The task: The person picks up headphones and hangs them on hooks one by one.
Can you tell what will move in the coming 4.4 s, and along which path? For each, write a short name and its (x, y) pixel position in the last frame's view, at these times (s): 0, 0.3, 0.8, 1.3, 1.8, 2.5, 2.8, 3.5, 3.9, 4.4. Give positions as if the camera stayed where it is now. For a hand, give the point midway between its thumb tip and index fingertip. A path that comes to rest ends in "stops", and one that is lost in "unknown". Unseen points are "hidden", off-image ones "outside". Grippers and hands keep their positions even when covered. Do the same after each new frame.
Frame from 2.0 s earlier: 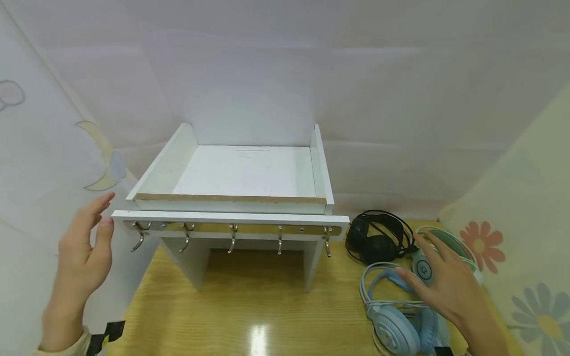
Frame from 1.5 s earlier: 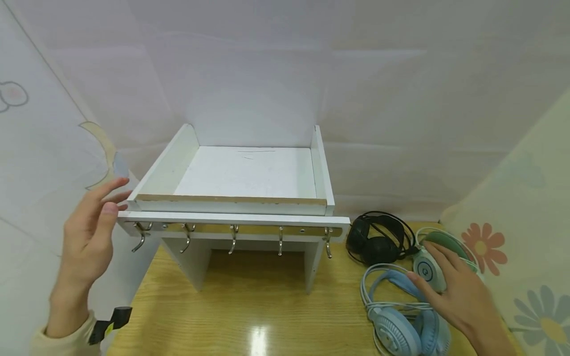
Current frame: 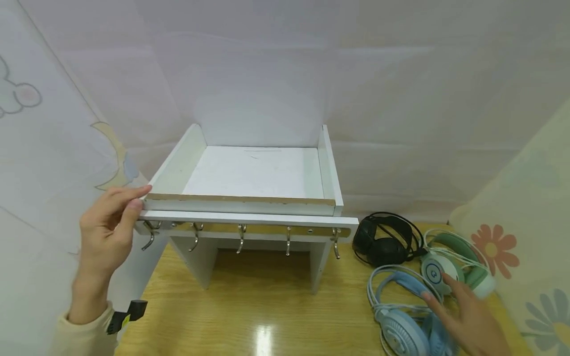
right hand: (442, 288) (439, 292) (438, 297) (442, 301) (439, 303) (436, 303) (438, 300) (448, 310) (450, 307) (444, 302)

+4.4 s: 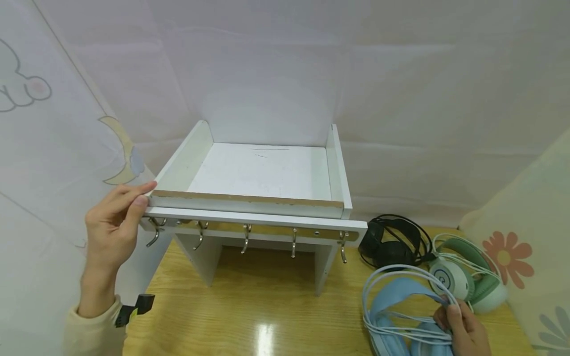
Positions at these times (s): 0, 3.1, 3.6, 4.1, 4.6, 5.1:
light blue headphones: (407, 320) hidden (363, 328) (350, 327) (335, 325) (318, 323)

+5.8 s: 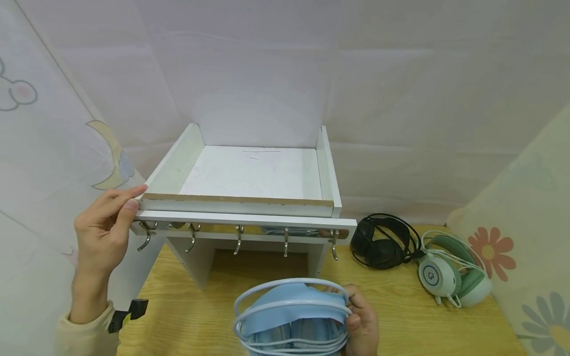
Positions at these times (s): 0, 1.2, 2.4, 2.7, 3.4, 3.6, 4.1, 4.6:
light blue headphones: (292, 325) (266, 317) (238, 322) (235, 318) (222, 312) (217, 311) (208, 309) (195, 305)
right hand: (348, 306) (321, 304) (283, 307) (277, 305) (262, 301) (258, 299) (249, 297) (234, 293)

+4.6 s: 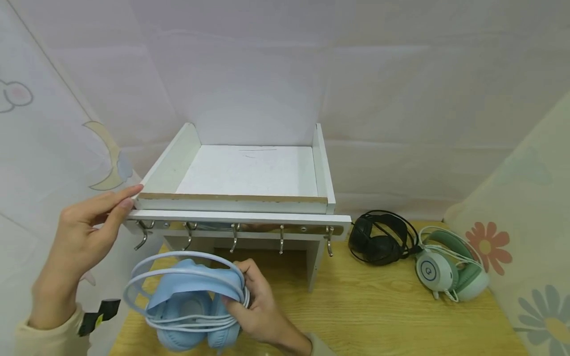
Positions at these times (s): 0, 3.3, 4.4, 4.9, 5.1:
light blue headphones: (191, 303) (161, 291) (160, 283) (160, 278) (161, 276)
right hand: (230, 290) (189, 283) (183, 276) stops

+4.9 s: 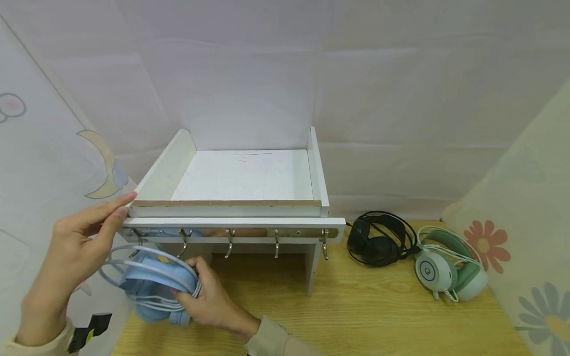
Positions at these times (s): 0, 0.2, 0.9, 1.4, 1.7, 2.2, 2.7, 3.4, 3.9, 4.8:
right hand: (181, 283) (182, 282) (187, 279) (188, 279) (188, 279) (201, 277) (222, 296) (253, 295) (273, 294) (306, 286)

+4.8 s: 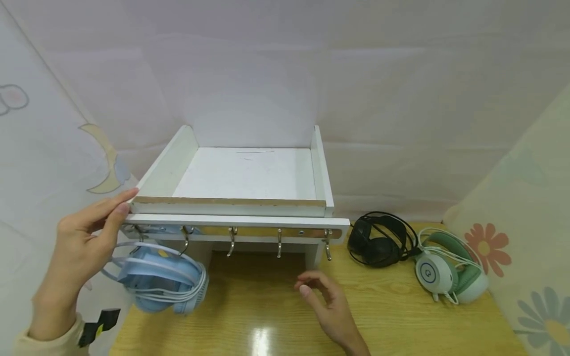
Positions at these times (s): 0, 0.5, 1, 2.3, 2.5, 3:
right hand: (307, 286) (334, 277) (366, 264) (408, 250) (413, 248) (426, 246)

